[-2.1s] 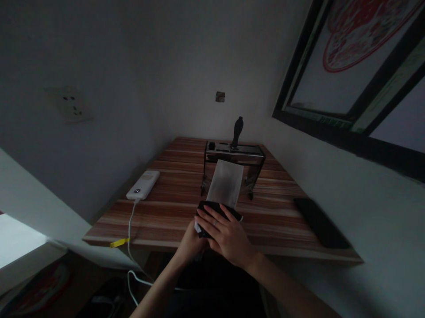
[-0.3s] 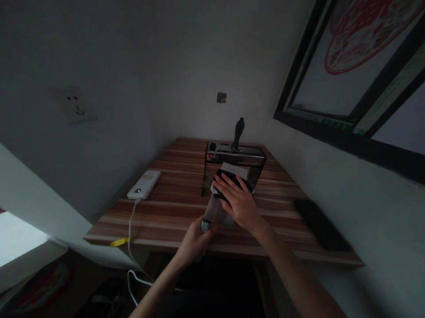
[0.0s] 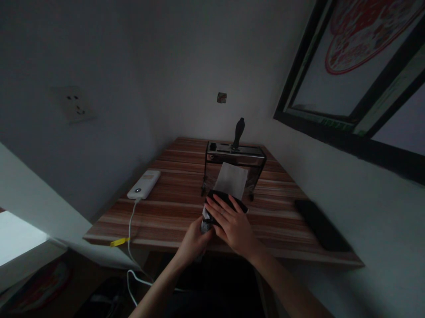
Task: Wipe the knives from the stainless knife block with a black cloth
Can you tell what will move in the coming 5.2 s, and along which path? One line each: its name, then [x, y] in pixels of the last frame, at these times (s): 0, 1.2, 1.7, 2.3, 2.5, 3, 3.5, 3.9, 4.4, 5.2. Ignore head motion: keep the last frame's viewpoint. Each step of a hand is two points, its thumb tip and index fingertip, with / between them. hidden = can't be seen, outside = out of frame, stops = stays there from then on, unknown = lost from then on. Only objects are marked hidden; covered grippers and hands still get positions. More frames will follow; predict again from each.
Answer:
steel cleaver: [226, 195] [226, 195] [225, 196] [225, 199] [225, 196] [224, 194] [225, 194] [226, 194] [225, 197] [233, 203]
black cloth: [224, 206] [228, 197] [235, 174] [236, 177] [230, 185] [218, 219] [218, 217] [224, 203] [235, 177] [247, 180]
right hand: [215, 224]/[203, 206] [219, 213]/[207, 197] [227, 184]/[218, 169] [226, 187]/[218, 172] [221, 200]/[211, 184] [207, 239]/[196, 218] [207, 237]/[196, 217] [215, 220]/[203, 203] [226, 188]/[218, 174] [239, 190]/[232, 174]

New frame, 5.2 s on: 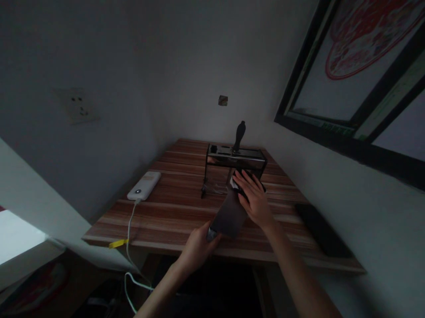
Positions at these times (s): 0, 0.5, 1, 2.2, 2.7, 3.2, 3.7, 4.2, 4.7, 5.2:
steel cleaver: [234, 206] [236, 203] [234, 203] [233, 204] [231, 202] [231, 197] [267, 226] [248, 217] [235, 209] [231, 209]
black cloth: [248, 184] [228, 226] [228, 220] [251, 177] [267, 221] [246, 235] [237, 220] [232, 209] [241, 230] [239, 229]
left hand: [220, 234]/[220, 230] [216, 241]/[219, 234] [216, 239]/[220, 233] [217, 235]/[219, 230] [217, 233]/[216, 233] [220, 232]/[219, 225] [233, 258]/[231, 247] [228, 254]/[227, 245] [212, 241]/[212, 234] [214, 242]/[211, 240]
right hand: [240, 194]/[233, 177] [218, 244]/[208, 223] [217, 237]/[208, 217] [251, 185]/[246, 171] [278, 222]/[276, 215] [253, 240]/[255, 232] [252, 232]/[241, 226] [248, 221]/[237, 214] [253, 219]/[245, 211] [245, 215]/[244, 210]

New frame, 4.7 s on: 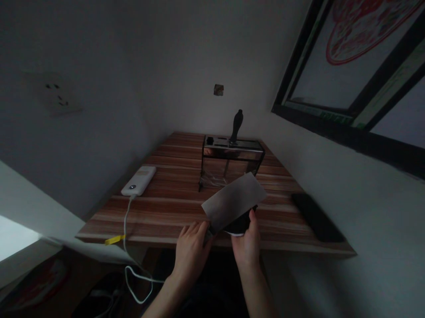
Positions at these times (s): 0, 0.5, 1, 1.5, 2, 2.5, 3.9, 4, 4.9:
steel cleaver: [233, 201] [228, 202] [225, 199] [222, 198] [224, 200] stops
black cloth: [240, 222] [237, 221] [236, 214] [237, 212] [232, 208] [211, 220] [241, 182] [241, 182] [212, 219]
left hand: [210, 234]/[210, 227] [212, 234]/[209, 232] [213, 233]/[207, 233] [211, 232]/[207, 235] [212, 235]/[209, 235] [205, 237]/[210, 224] [209, 238]/[207, 237] [209, 238]/[207, 237] [207, 238]/[210, 227]
right hand: [251, 211]/[243, 203] [243, 207]/[242, 202] [242, 200]/[241, 194] [242, 200]/[243, 193] [231, 219]/[226, 203] [202, 237]/[192, 218] [229, 192]/[226, 176] [230, 192]/[226, 176] [202, 235]/[193, 216]

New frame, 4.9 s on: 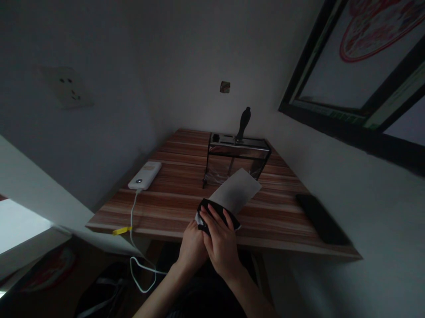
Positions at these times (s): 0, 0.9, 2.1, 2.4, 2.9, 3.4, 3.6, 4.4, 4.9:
black cloth: [217, 216] [241, 191] [219, 214] [217, 215] [223, 204] [243, 184] [249, 180] [232, 198] [217, 216]
right hand: [207, 230]/[199, 212] [228, 201]/[223, 186] [206, 228]/[200, 211] [204, 231]/[197, 213] [212, 218]/[205, 203] [231, 195]/[226, 181] [239, 188]/[234, 175] [220, 210]/[215, 195] [203, 233]/[198, 214]

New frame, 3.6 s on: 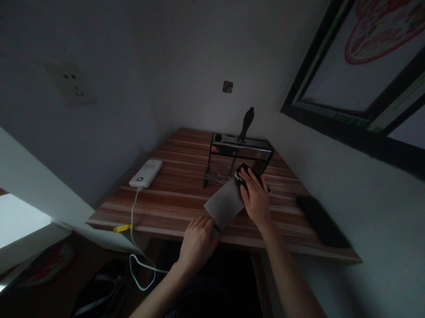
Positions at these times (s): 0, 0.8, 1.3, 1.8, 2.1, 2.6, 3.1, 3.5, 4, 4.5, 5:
black cloth: [252, 179] [234, 197] [220, 215] [224, 209] [233, 199] [252, 182] [249, 186] [226, 207] [220, 213] [230, 202] [253, 183]
right hand: [241, 187]/[237, 174] [223, 209]/[218, 194] [206, 231]/[201, 212] [212, 221]/[205, 207] [222, 210]/[216, 196] [238, 190]/[236, 175] [234, 195]/[233, 180] [212, 219]/[208, 202] [208, 226]/[203, 207] [216, 215]/[212, 198] [240, 193]/[238, 175]

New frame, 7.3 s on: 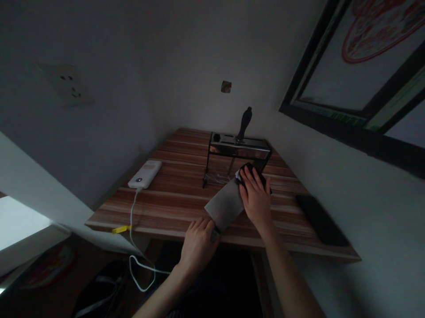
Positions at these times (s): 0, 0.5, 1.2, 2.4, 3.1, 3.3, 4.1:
steel cleaver: [233, 198] [233, 198] [232, 196] [233, 196] [239, 184] stops
black cloth: [253, 179] [246, 186] [223, 210] [250, 179] [243, 184] [227, 194] [250, 171]
left hand: [216, 234]/[215, 231] [217, 234]/[216, 230] [212, 231]/[216, 223] [218, 231]/[217, 229] [219, 219]/[217, 215] [212, 217]/[215, 219] [218, 216]/[216, 214]
right hand: [241, 186]/[239, 171] [232, 198]/[231, 180] [210, 225]/[203, 206] [237, 189]/[233, 175] [228, 199]/[222, 180] [214, 209]/[206, 192] [234, 184]/[229, 168]

